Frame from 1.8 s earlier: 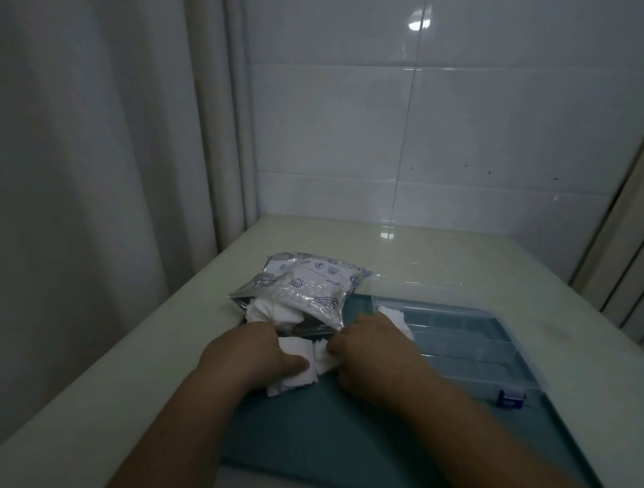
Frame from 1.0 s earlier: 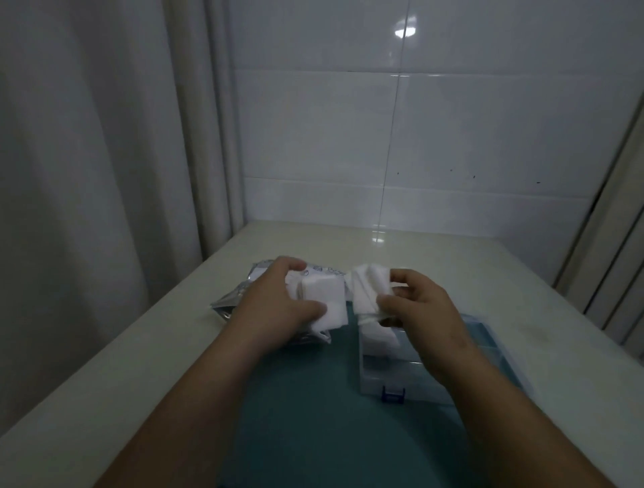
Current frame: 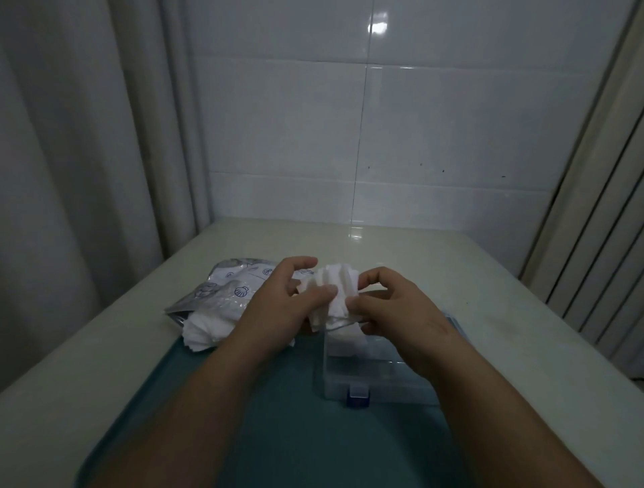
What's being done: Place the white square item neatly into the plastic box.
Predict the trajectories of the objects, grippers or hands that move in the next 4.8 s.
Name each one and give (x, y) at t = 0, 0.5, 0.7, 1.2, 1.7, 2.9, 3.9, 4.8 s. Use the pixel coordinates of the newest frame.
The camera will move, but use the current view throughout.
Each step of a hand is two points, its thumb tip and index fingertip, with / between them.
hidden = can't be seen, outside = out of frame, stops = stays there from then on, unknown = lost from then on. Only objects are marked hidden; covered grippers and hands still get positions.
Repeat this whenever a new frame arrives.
stack of white square pads: (333, 297) (332, 298) (331, 296) (331, 297) (335, 300) (342, 326) (351, 296) (379, 301)
left hand: (331, 286)/(320, 259) (333, 290)/(315, 260) (328, 289)/(315, 260) (327, 288)/(311, 257) (328, 305)/(323, 260) (319, 289)/(323, 310) (338, 274)/(345, 278) (368, 291)/(363, 286)
right hand: (346, 299)/(349, 287) (339, 283)/(354, 280) (352, 275)/(351, 282) (343, 287)/(351, 292) (343, 308)/(354, 296) (335, 344)/(343, 304) (350, 298)/(363, 266) (385, 288)/(392, 290)

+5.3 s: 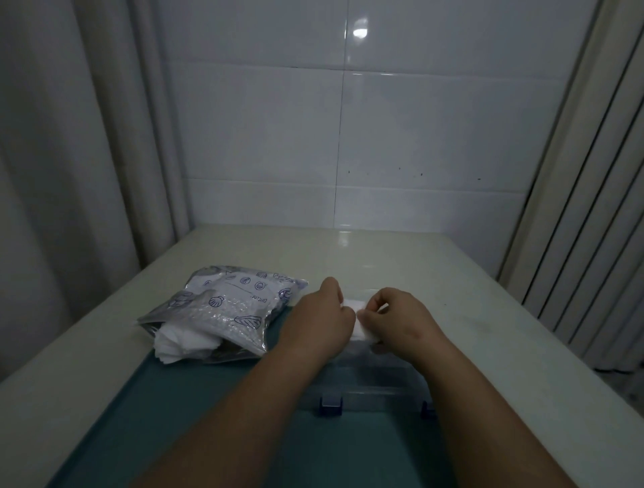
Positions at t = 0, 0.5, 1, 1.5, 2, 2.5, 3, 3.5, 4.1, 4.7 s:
silver foil bag: (221, 308) (221, 308) (221, 308) (221, 308) (221, 308) (221, 308) (221, 308) (235, 309) (241, 322) (237, 291)
stack of white square pads: (356, 320) (352, 332) (353, 333) (354, 333) (352, 334) (349, 333) (341, 336) stops
left hand: (346, 302)/(341, 300) (343, 318)/(347, 315) (350, 329)/(344, 319) (345, 331)/(345, 316) (341, 326)/(342, 313) (337, 329)/(340, 324) (308, 304)/(321, 293) (203, 297)/(211, 291) (194, 309)/(169, 342) (191, 303)/(175, 304)
right hand: (357, 310)/(365, 315) (351, 320)/(355, 319) (358, 336)/(352, 322) (355, 335)/(355, 318) (361, 326)/(357, 313) (354, 326)/(358, 309) (355, 306)/(344, 304) (265, 329)/(250, 308) (283, 338)/(273, 331) (287, 320)/(277, 320)

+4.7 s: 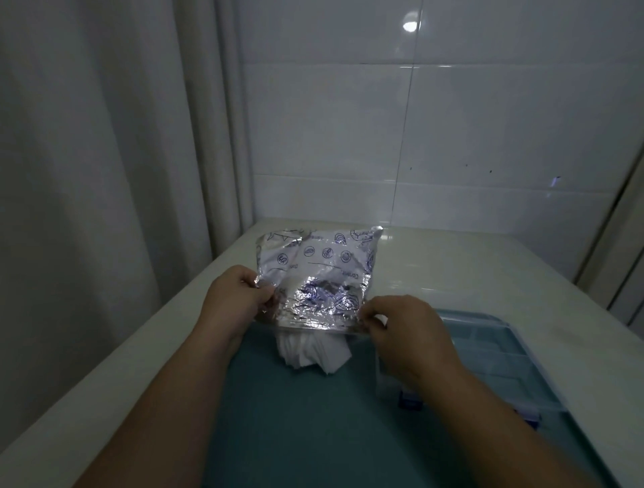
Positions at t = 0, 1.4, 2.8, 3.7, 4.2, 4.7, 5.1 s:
silver foil bag: (317, 280) (320, 283) (316, 295) (327, 288) stops
stack of white square pads: hidden hidden (309, 335) (309, 319) (292, 298) (289, 294) (289, 292)
left hand: (273, 288)/(261, 288) (288, 264)/(296, 256) (268, 286)/(275, 286) (306, 324)/(288, 322) (282, 299)/(261, 305) (282, 294)/(267, 300) (280, 293)/(269, 300)
right hand: (368, 311)/(356, 310) (359, 306)/(365, 293) (366, 304)/(359, 293) (345, 326)/(348, 326) (340, 315)/(339, 305) (325, 347)/(307, 339) (314, 360)/(282, 343)

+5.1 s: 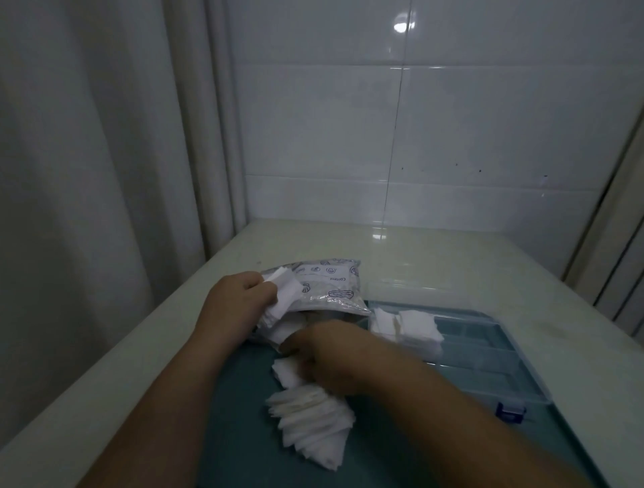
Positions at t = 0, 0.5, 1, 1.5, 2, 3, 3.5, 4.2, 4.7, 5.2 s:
stack of white square pads: (282, 294) (280, 287) (324, 281) (409, 287) (433, 292) (465, 319) (461, 333) (460, 332) (457, 333) hidden
left hand: (273, 295)/(262, 302) (272, 289)/(259, 297) (323, 292)/(317, 286) (386, 293)/(381, 291) (416, 306)/(417, 288) (445, 303)/(438, 302) (444, 316)/(442, 306) (452, 333)/(439, 322) (419, 313)/(439, 305) (381, 297)/(404, 286)
right hand: (307, 360)/(276, 344) (305, 361)/(294, 340) (384, 310)/(393, 300) (427, 293)/(420, 278) (433, 289)/(437, 284) (458, 312)/(464, 316) (458, 321)/(451, 319) (460, 337)/(454, 323) (465, 324)/(447, 309) (428, 310)/(413, 300)

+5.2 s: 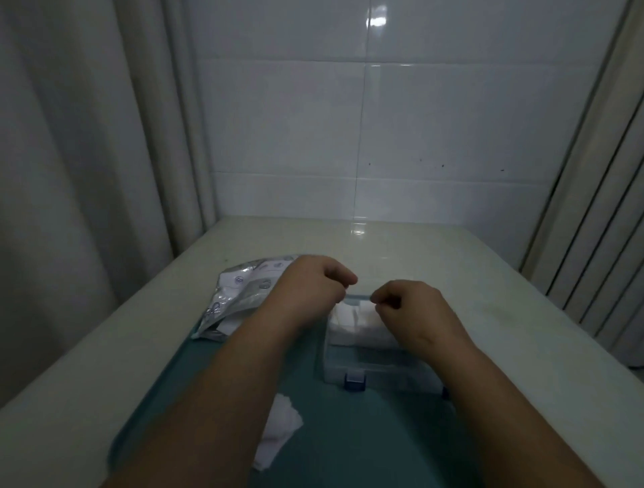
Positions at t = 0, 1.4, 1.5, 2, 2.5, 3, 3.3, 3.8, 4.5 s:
thick bunch of white square pads: (278, 427) (273, 393) (278, 374) (318, 311) (351, 294) (350, 296) (353, 296) (351, 302) (348, 312)
left hand: (336, 289)/(357, 277) (271, 419)/(265, 376) (269, 397)/(270, 359) (328, 315)/(324, 305) (344, 306)/(344, 271) (325, 292)/(334, 266) (328, 295)/(334, 269) (338, 293)/(342, 273) (338, 288)/(345, 279)
right hand: (382, 299)/(369, 290) (280, 406)/(287, 390) (287, 385)/(293, 375) (329, 300)/(329, 287) (370, 282)/(367, 281) (376, 286)/(367, 279) (382, 285)/(372, 278) (373, 287)/(364, 279) (365, 287)/(357, 267)

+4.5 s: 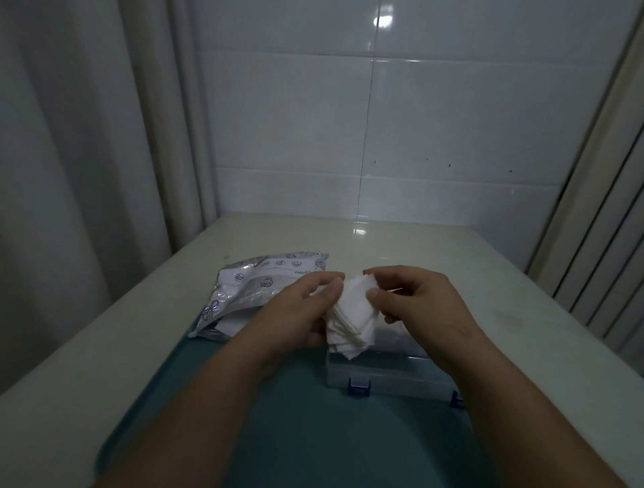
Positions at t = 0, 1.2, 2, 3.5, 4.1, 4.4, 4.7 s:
thick bunch of white square pads: (353, 314) (345, 301) (343, 319) (346, 315) (418, 283) (454, 302) (454, 314)
left hand: (343, 288)/(350, 279) (333, 310)/(339, 268) (312, 286)/(328, 285) (321, 277)/(328, 299) (410, 285)/(394, 261) (445, 290)/(434, 283) (448, 294)/(438, 292)
right hand: (371, 288)/(363, 267) (343, 314)/(352, 289) (324, 350)/(333, 295) (335, 337)/(347, 295) (423, 268)/(433, 262) (461, 292)/(461, 283) (456, 304)/(458, 294)

